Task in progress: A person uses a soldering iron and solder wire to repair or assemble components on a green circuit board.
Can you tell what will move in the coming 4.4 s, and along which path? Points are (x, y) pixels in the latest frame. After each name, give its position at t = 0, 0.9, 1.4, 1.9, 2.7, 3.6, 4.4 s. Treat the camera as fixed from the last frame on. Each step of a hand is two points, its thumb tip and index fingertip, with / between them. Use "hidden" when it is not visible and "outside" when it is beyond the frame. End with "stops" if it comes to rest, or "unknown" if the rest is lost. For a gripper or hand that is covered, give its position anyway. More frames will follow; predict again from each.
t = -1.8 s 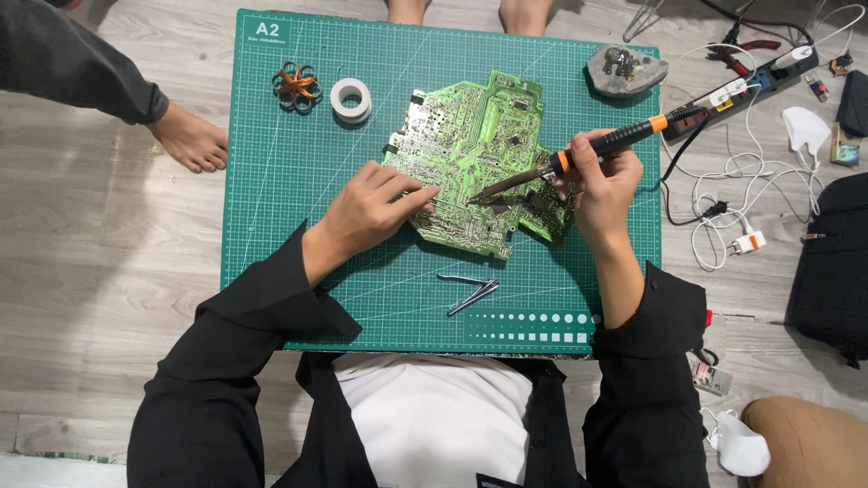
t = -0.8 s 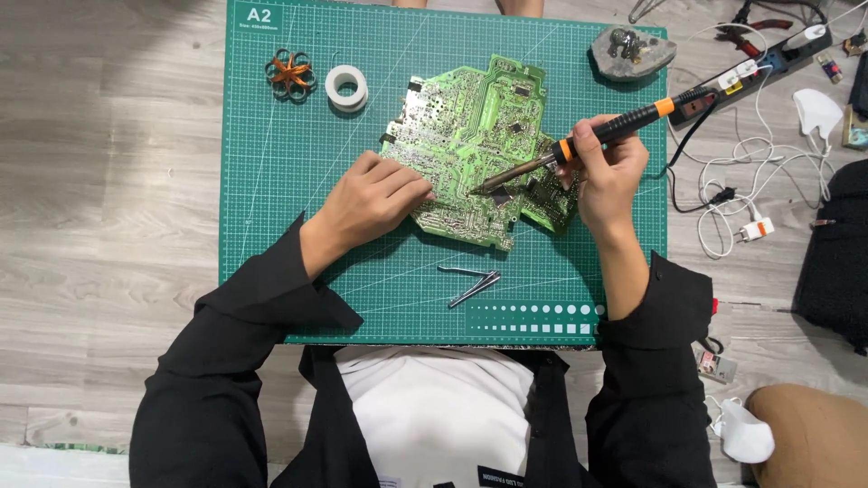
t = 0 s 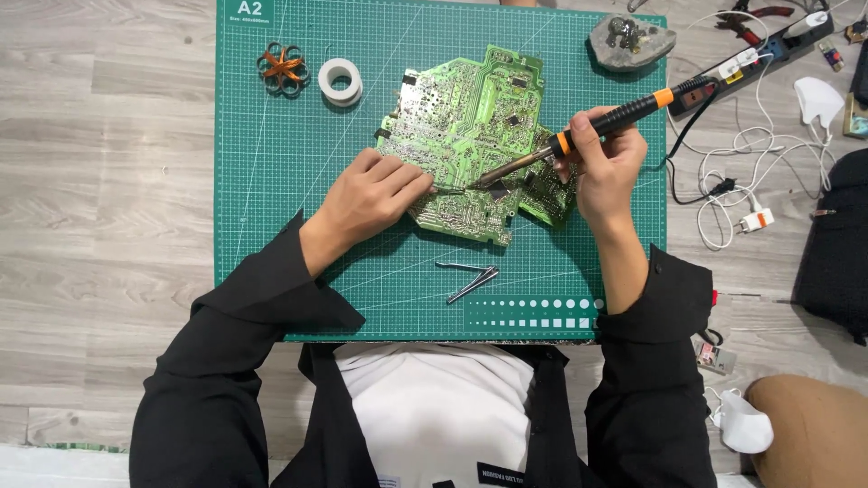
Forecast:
thin metal tweezers: (437, 190) (411, 155) (404, 152) (415, 155) (417, 166) stops
left hand: (428, 172)/(426, 178) (405, 154)/(402, 149) (396, 145)/(391, 142) (411, 147)/(407, 146) (413, 151)/(409, 154) stops
right hand: (582, 116)/(580, 123) (586, 117)/(585, 123) (585, 117)/(582, 125) (568, 115)/(586, 111) (590, 114)/(608, 106) (576, 116)/(599, 109) (569, 118)/(591, 111)

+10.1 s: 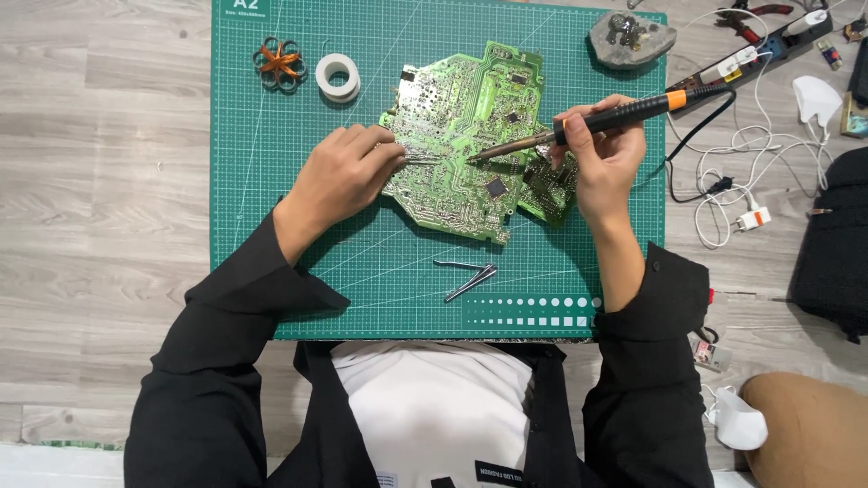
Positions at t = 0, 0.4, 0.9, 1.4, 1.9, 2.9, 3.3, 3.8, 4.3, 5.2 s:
black and orange soldering iron: (586, 126) (585, 126) (586, 125) (584, 126) (591, 124) (592, 120) (588, 120) (586, 118) (590, 122) (567, 123)
right hand: (578, 114)/(598, 110) (575, 114)/(596, 109) (575, 114)/(599, 108) (574, 114)/(596, 110) (579, 111)/(601, 109) (582, 106)/(603, 104) (576, 106)/(598, 106) (574, 107)/(597, 104) (579, 108)/(602, 106) (557, 120)/(577, 111)

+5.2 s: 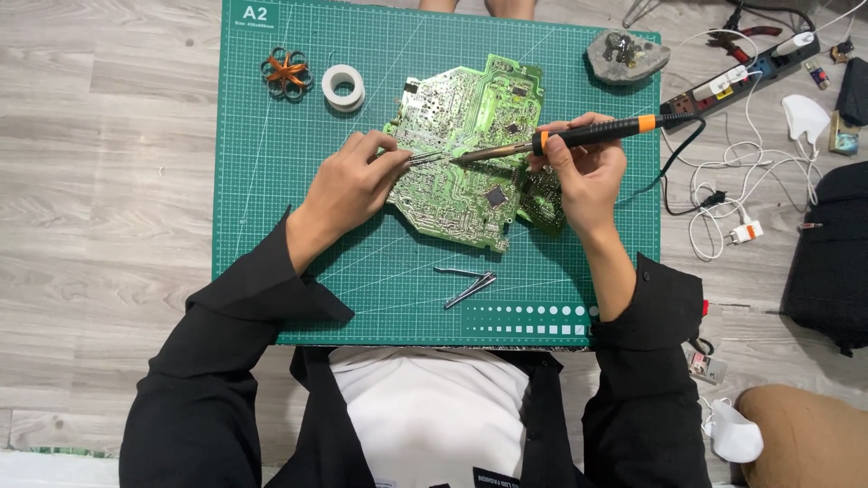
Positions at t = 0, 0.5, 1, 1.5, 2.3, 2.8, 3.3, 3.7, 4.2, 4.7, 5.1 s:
left hand: (406, 157)/(405, 157) (411, 166)/(412, 161) (410, 171)/(410, 168) (410, 172)/(410, 170) (386, 143)/(400, 143) (387, 139)/(394, 145) stops

